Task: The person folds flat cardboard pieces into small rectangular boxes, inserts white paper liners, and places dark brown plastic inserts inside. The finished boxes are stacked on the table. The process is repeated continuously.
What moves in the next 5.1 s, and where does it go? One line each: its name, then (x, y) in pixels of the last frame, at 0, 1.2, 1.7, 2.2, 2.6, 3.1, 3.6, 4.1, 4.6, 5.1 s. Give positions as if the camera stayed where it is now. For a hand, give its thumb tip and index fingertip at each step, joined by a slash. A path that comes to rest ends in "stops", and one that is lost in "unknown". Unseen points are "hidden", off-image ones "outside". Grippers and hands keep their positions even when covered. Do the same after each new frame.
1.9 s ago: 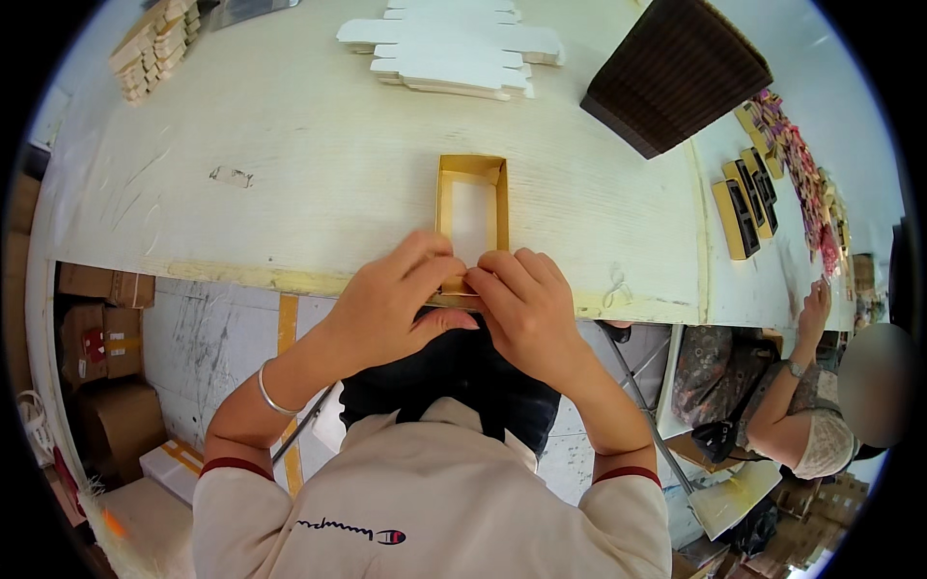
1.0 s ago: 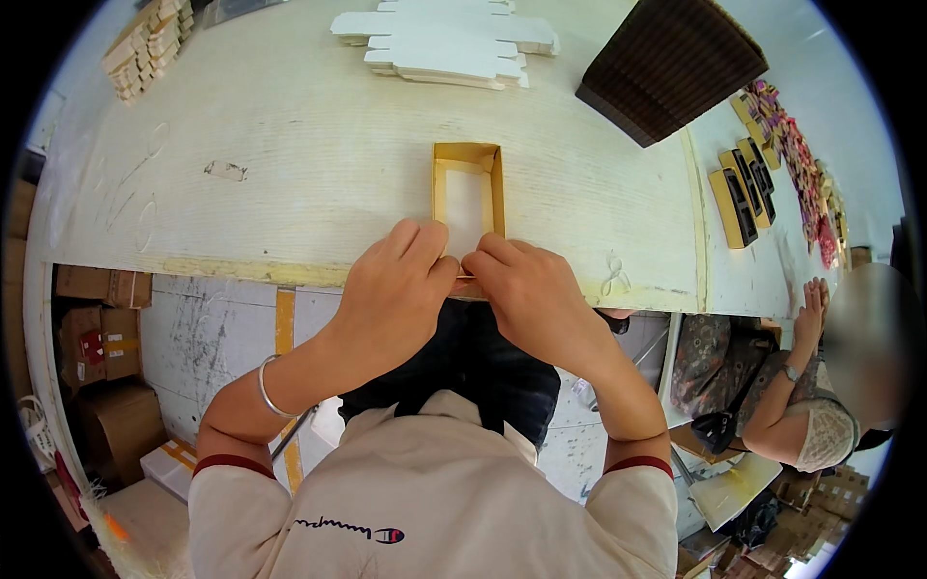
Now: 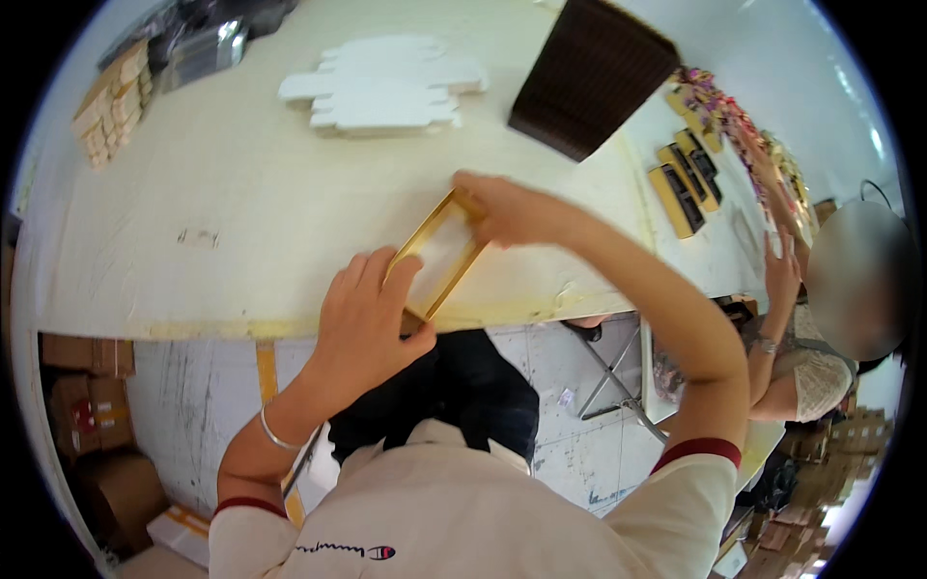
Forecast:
gold cardboard box: (442, 258) (457, 259) (471, 272) (458, 279) (454, 281) (439, 271) (426, 272) (641, 206) (672, 200) (677, 203)
dark brown plastic insert: hidden (591, 133) (476, 265) (461, 266) (463, 271) (442, 264) (430, 264) (650, 200) (681, 192) (687, 199)
left hand: (420, 318)/(414, 266) (407, 309)/(405, 225) (431, 309)/(429, 223) (425, 307)/(443, 227) (447, 320)/(460, 221) (441, 317)/(461, 231) (419, 301)/(412, 200) outside/(476, 516) outside (375, 143)/(371, 100)
right hand: (476, 235)/(463, 208) (665, 123)/(657, 122) (497, 247)/(500, 199) (506, 315)/(485, 267) (514, 309)/(496, 276) (464, 362)/(478, 275) (461, 315)/(462, 271) (661, 254)/(680, 226) (664, 205)/(681, 184) (536, 147)/(533, 137)

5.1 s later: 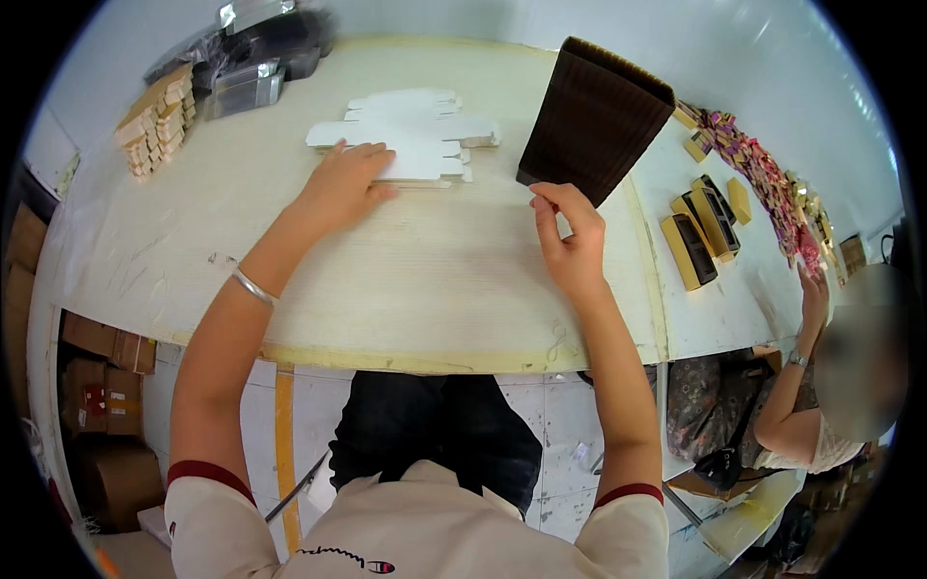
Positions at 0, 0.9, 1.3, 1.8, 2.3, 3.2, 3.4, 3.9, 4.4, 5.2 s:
gold cardboard box: (403, 133) (428, 150) (407, 310) (416, 313) (400, 331) (425, 334) (431, 334) (461, 310) (439, 320) (424, 301)
left hand: (390, 195)/(389, 153) (346, 192)/(373, 172) (389, 340)/(389, 334) (400, 376)/(397, 360) (359, 320)/(370, 303) (397, 342)/(400, 324) (395, 359)/(395, 332) (410, 371)/(421, 318) (370, 398)/(379, 359) (389, 357)/(378, 353)
right hand: (536, 202)/(533, 192) (550, 196)/(555, 173) (481, 355)/(477, 338) (457, 373)/(448, 354) (429, 409)/(408, 347) (425, 375)/(426, 362) (418, 355)/(424, 340) (429, 386)/(433, 346) (407, 397)/(422, 361) (413, 384)/(397, 357)

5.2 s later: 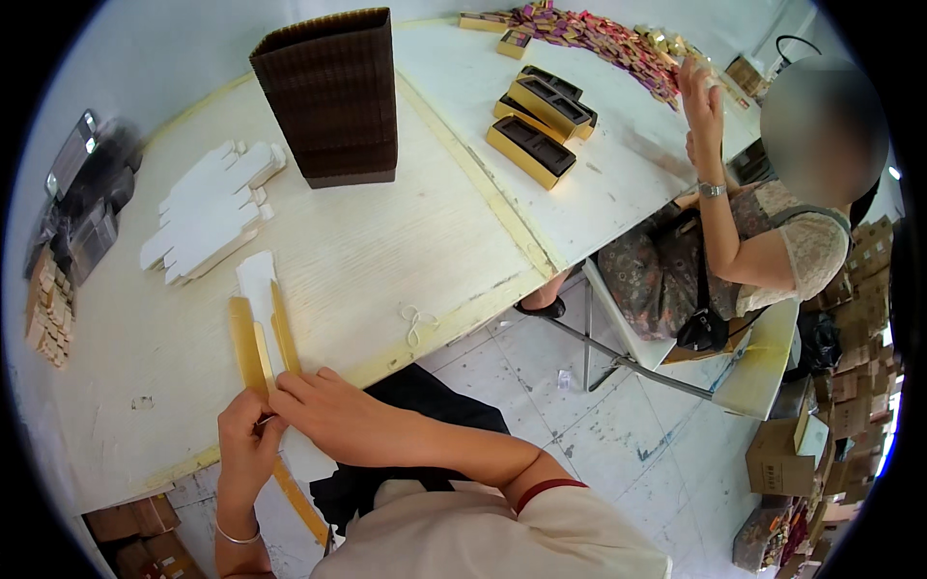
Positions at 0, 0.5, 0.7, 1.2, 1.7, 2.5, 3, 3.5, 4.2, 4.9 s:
left hand: (286, 412)/(273, 414) (283, 414)/(278, 387) (283, 402)/(268, 371) (297, 422)/(287, 414) (262, 395)/(256, 385) (291, 438)/(273, 414) (303, 417)/(300, 415) (285, 404)/(270, 370) (299, 403)/(290, 397) (284, 419)/(263, 397)
right hand: (315, 426)/(284, 412) (299, 411)/(274, 381) (300, 406)/(285, 380) (315, 418)/(311, 412) (323, 387)/(295, 363) (336, 408)/(314, 390) (359, 410)/(306, 392) (314, 401)/(299, 379) (317, 401)/(303, 391) (334, 352)/(286, 322)

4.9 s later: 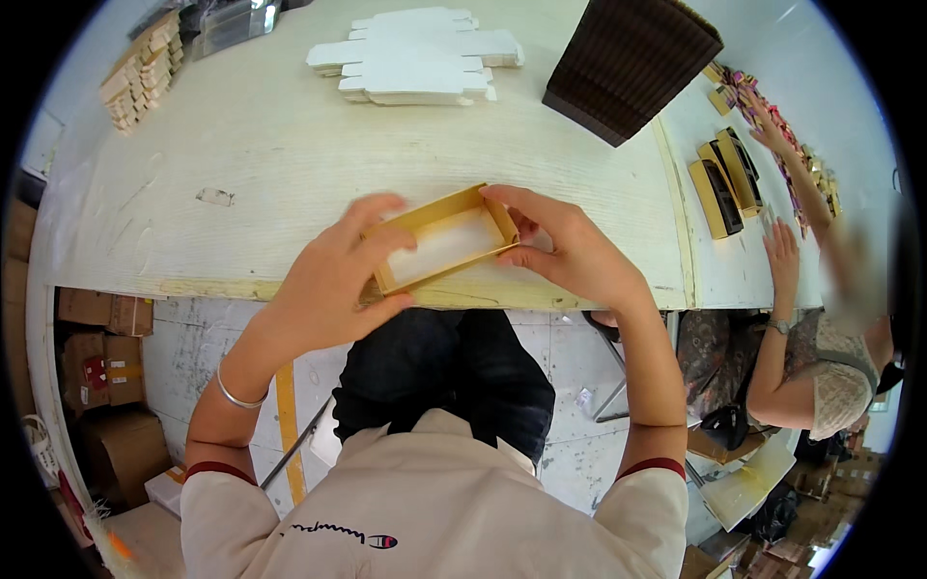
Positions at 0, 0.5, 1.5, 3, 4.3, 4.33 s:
gold cardboard box: (442, 240) (430, 247) (436, 244) (460, 244) stops
dark brown plastic insert: hidden hidden outside (497, 237) (466, 235) (468, 236)
left hand: (405, 296)/(405, 261) (387, 292)/(406, 223) (396, 291)/(390, 216) (431, 285)/(453, 195) (463, 298)/(468, 187) (466, 301)/(468, 185)
right hand: (500, 260)/(476, 204) (490, 276)/(468, 181) (702, 5)/(706, 2) (488, 222)/(508, 213) (518, 287)/(503, 254) (517, 287)/(501, 254)

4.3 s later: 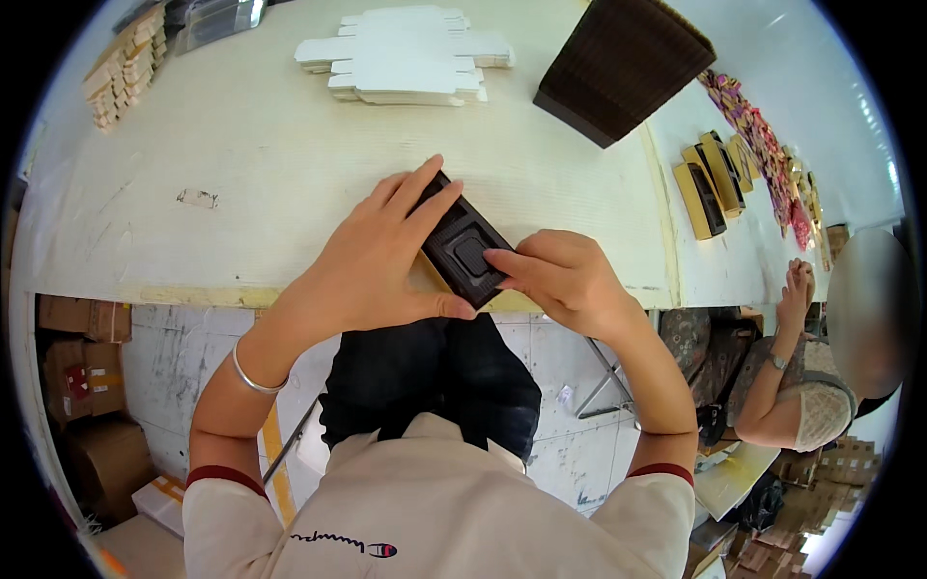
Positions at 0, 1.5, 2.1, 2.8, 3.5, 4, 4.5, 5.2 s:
gold cardboard box: (453, 248) (717, 181) stops
dark brown plastic insert: (462, 240) (733, 180) (723, 177) stops
gold cardboard box: hidden (404, 50) (404, 50) (401, 41) (452, 251) (449, 243) (413, 230) (430, 260)
left hand: (455, 304)/(457, 187) (385, 272)/(384, 231) unknown
right hand: (506, 289)/(491, 257) (714, 230)/(725, 202) (525, 181)/(519, 146) (444, 82)/(445, 69) (488, 323)/(490, 306) (477, 288)/(464, 266) (383, 309)/(380, 231) (468, 293)/(463, 272)

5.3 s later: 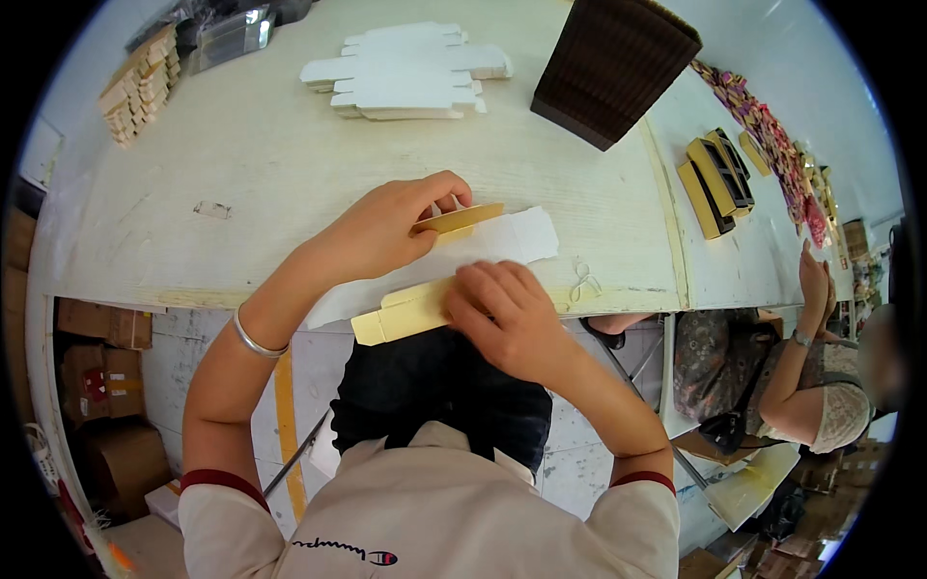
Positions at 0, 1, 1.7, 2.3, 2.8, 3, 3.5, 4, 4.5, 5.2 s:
gold cardboard box: (435, 268) (457, 256) (455, 244) (453, 234) (447, 229) (450, 230) (459, 239) (433, 258) (425, 266) (434, 242)
left hand: (431, 234)/(459, 206) (442, 332)/(423, 290) (445, 315)/(441, 299) (450, 312)/(449, 272) (449, 301)/(448, 271) (438, 300)/(445, 282) (418, 305)/(419, 297) (417, 325)/(423, 301) (409, 352)/(406, 315) (435, 308)/(431, 303)
right hand: (460, 314)/(458, 293) (465, 327)/(451, 286) (460, 317)/(470, 297) (470, 315)/(470, 289) (467, 304)/(467, 258) (472, 306)/(470, 262) (482, 305)/(473, 272) (506, 307)/(488, 274) (489, 343)/(469, 308) (477, 330)/(456, 305)

